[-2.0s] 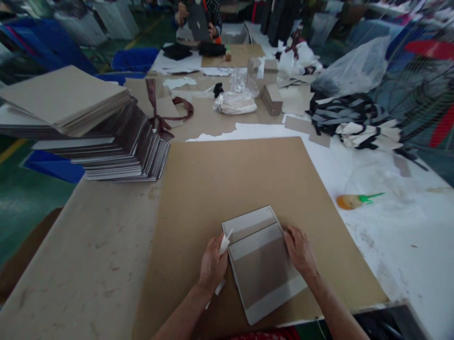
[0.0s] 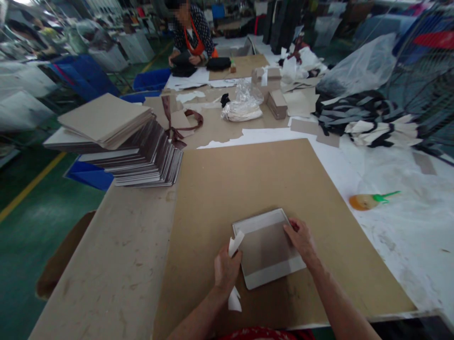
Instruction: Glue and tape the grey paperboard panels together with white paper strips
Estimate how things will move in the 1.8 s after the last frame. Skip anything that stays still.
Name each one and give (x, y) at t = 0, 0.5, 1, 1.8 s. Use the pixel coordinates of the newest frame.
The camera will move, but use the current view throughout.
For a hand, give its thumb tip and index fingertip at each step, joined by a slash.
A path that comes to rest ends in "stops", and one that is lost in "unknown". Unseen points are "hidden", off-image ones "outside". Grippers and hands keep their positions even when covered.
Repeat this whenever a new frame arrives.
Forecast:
grey paperboard panel with dark brown back: (270, 248) (272, 249) (271, 264) (194, 284)
white paper strip: (235, 247) (235, 249) (227, 253) hidden
right hand: (285, 224)/(288, 221) (289, 230)/(288, 223) (285, 241)/(281, 233) (244, 255)/(241, 244)

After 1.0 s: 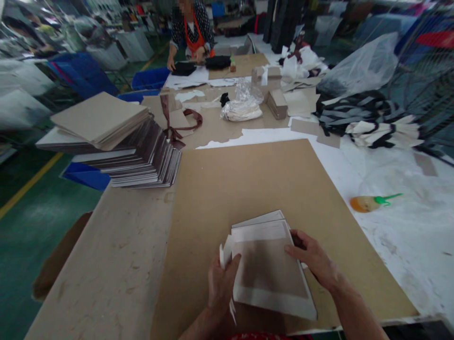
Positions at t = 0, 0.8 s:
grey paperboard panel with dark brown back: (271, 267) (192, 288)
right hand: (285, 244)/(281, 235) (243, 259)/(240, 245)

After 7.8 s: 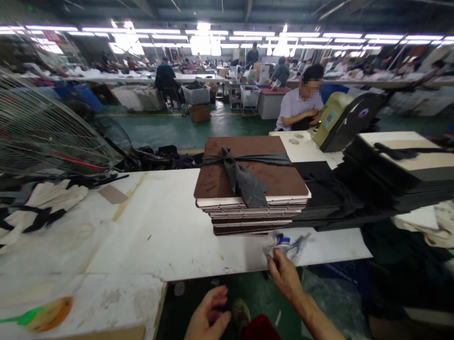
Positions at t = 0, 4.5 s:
blue and white striped ribbon: (285, 245) (223, 246)
left hand: (228, 312)/(226, 288) outside
right hand: (266, 256)/(269, 262) (247, 264)/(249, 261)

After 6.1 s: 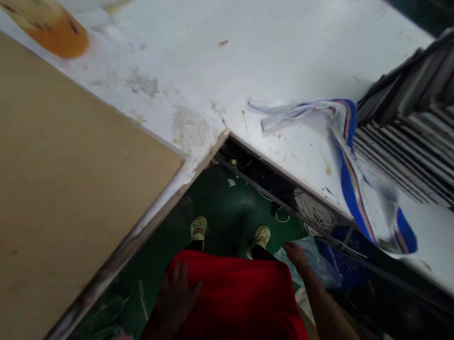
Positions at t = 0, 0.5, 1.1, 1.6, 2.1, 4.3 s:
blue and white striped ribbon: (346, 151) (346, 151) (346, 151) (346, 151) (346, 151) outside
dark grey fabric strap: hidden hidden (282, 211) (240, 294) (275, 290) outside
left hand: (197, 280)/(186, 264) (196, 262)/(186, 250) (202, 256)/(194, 245) (210, 276)/(206, 253) (246, 265)/(245, 255) outside

